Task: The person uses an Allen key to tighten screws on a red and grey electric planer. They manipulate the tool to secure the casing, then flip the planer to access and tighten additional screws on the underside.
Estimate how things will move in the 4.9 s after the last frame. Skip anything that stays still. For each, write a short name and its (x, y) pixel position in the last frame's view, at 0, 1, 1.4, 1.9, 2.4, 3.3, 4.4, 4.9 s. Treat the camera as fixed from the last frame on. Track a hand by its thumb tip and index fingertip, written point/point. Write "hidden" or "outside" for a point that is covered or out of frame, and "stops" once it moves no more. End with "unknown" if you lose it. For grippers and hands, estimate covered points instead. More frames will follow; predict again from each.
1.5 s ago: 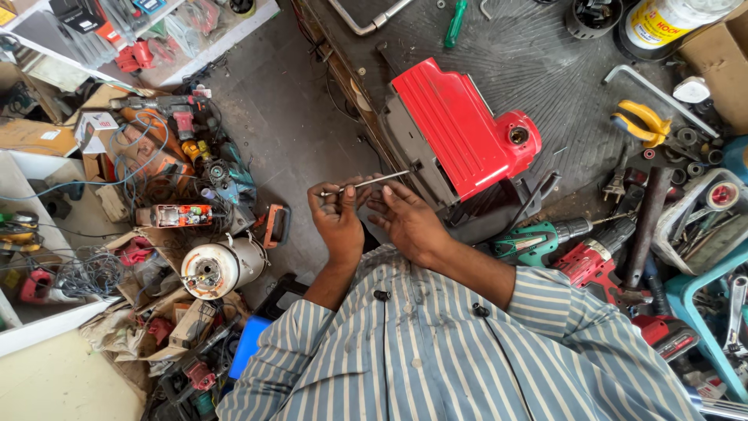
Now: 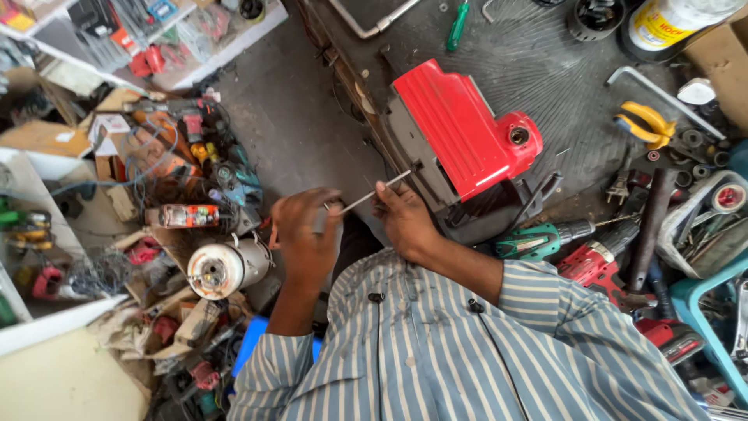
long silver Allen key: (368, 195) (386, 182) (358, 180) (357, 145) (360, 134) (363, 128) (333, 155) (326, 157)
left hand: (338, 204)/(334, 193) (377, 193)/(365, 196) (346, 190)/(344, 190) (352, 159)/(349, 151) (355, 146)/(354, 137) (358, 142)/(354, 131) (324, 178)/(323, 160) (312, 138)/(317, 158)
right hand: (381, 187)/(382, 190) (412, 211)/(413, 197) (402, 176)/(407, 171) (548, 8)/outside (437, 82)/(440, 52) (401, 159)/(408, 121) (343, 158)/(344, 155) (343, 160)/(342, 153)

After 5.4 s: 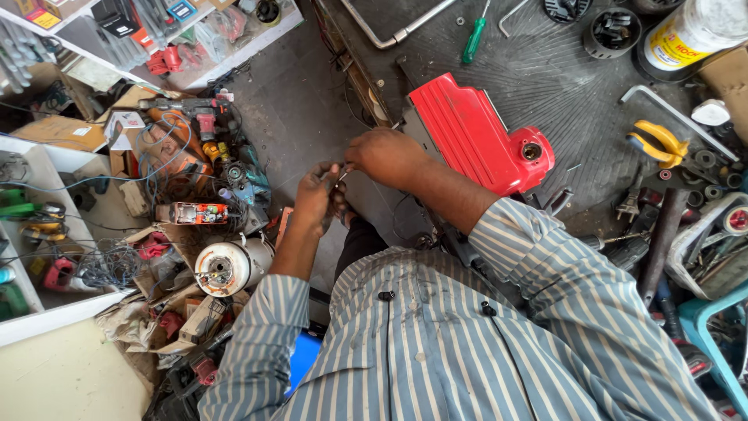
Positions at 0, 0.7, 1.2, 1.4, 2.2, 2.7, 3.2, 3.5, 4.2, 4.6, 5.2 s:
long silver Allen key: (344, 173) (342, 163) (333, 163) (342, 154) (347, 153) (353, 154) (354, 144) (355, 146) (358, 142) (360, 139) (367, 132)
left hand: (338, 165)/(346, 167) (324, 161)/(326, 156) (337, 175)/(313, 151) (344, 173)/(335, 155) (348, 153)/(337, 155) (355, 158)/(341, 159) (340, 150)/(343, 152) (350, 149)/(344, 145) (356, 146)/(345, 148) (363, 151)/(348, 140) (362, 142)/(355, 126)
right hand: (354, 171)/(357, 161) (350, 171)/(352, 155) (348, 162)/(356, 157) (349, 156)/(354, 152) (362, 155)/(361, 153) (367, 149)/(367, 147) (370, 144)/(369, 142) (374, 144)/(372, 142) (375, 141)/(377, 141) (378, 133)/(378, 134) (386, 131)/(388, 131)

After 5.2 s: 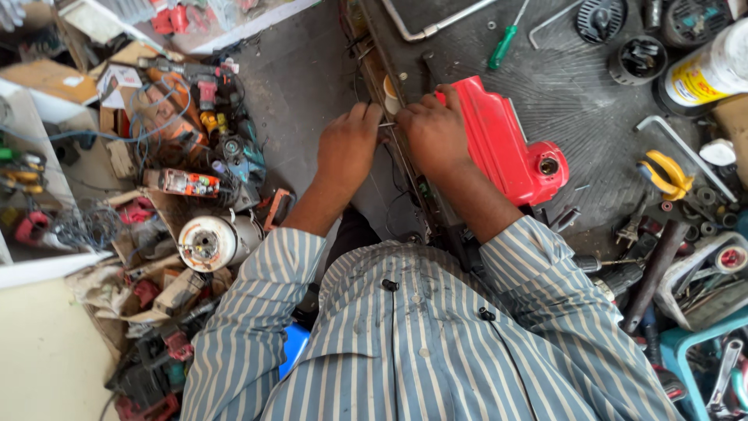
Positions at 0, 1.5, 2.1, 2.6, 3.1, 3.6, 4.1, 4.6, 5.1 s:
red and grey electric planer: (491, 152) (491, 152) (491, 152) (491, 152) (491, 152) (484, 159) (487, 163) (535, 157) (527, 166)
long silver Allen key: (386, 124) (397, 123) (396, 124) (327, 136) (371, 197) (374, 190) (384, 166) (485, 150) (494, 149)
small black screw: hidden (421, 122) (420, 122) (522, 38) (660, 20) hidden hidden hidden hidden
left hand: (379, 133)/(374, 116) (377, 129)/(381, 124) (386, 130)/(379, 126) (325, 145)/(321, 141) (368, 212)/(367, 204) (376, 195)/(382, 185) (393, 170)/(400, 163) (513, 186)/(517, 171) (519, 186)/(525, 175)
right hand: (405, 126)/(406, 126) (418, 130)/(421, 116) (416, 128)/(417, 117) (500, 43)/(508, 31) (637, 11)/(641, 1) (480, 272)/(483, 228) (500, 255)/(502, 235) (549, 229)/(562, 218) (529, 234)/(550, 214)

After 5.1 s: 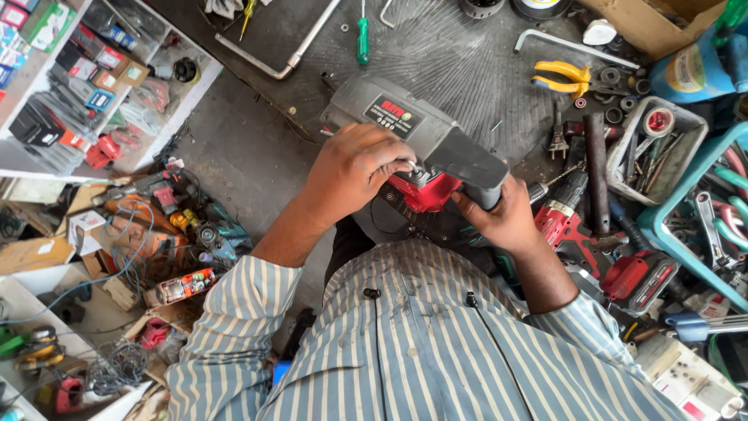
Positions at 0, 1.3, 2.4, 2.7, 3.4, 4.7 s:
red and grey electric planer: (421, 140) (398, 150) (403, 143) stops
long silver Allen key: (368, 147) (329, 136) (378, 174) (379, 176) (381, 183) (336, 211)
left hand: (409, 167)/(407, 156) (386, 181)/(387, 178) (382, 180)/(361, 179) (382, 182)/(360, 190) (385, 185)/(373, 178) (292, 261)/(296, 250)
right hand: (457, 197)/(464, 171) (451, 215)/(451, 196) (422, 225)/(424, 201) (423, 224)/(424, 201) (422, 230)/(425, 206) (421, 226)/(427, 211)

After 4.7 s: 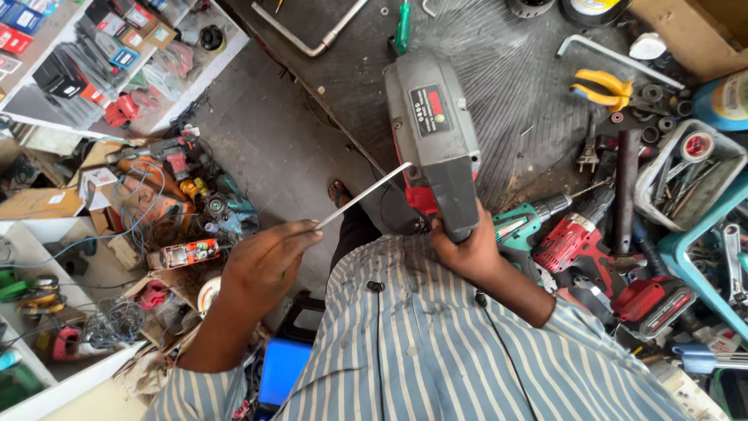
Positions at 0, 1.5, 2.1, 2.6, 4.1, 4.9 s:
long silver Allen key: (360, 196) (359, 163) (382, 145) (402, 130) (418, 121) (374, 136)
left hand: (310, 241)/(315, 230) (302, 146)/(317, 141) (517, 239)/(530, 207) (417, 72)/(434, 75) (438, 68)/(434, 63) (352, 152)/(341, 109)
right hand: (439, 222)/(447, 209) (435, 224)/(440, 200) (438, 231)/(429, 215) (433, 230)/(439, 204) (443, 223)/(448, 215) (442, 221)/(449, 215)

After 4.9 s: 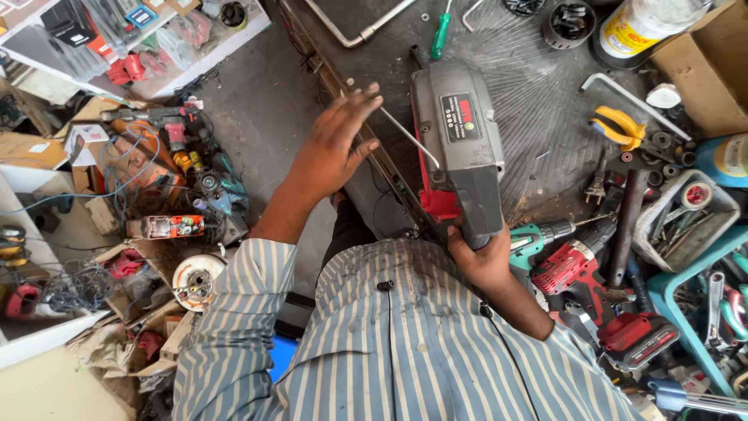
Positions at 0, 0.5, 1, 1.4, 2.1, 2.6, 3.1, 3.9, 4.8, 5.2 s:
long silver Allen key: (406, 132) (405, 198) (469, 151) (398, 142) (401, 140) (404, 139) (445, 186) (390, 164) (414, 126) (447, 187)
left hand: (381, 145)/(379, 100) (369, 240)/(376, 232) (546, 122)/(553, 109) (366, 104)/(378, 99) (574, 209)/(612, 198) (387, 88)/(410, 77) (496, 277)/(553, 274) (328, 164)/(350, 142) (412, 71)/(434, 54) (459, 290)/(493, 281)
right hand: (453, 228)/(461, 223) (454, 229)/(463, 221) (453, 228)/(459, 224) (451, 232)/(460, 221) (451, 228)/(459, 219) (449, 232)/(460, 206) (454, 231)/(457, 212) (449, 230)/(457, 220) (448, 232)/(460, 213) (467, 223)/(469, 211)

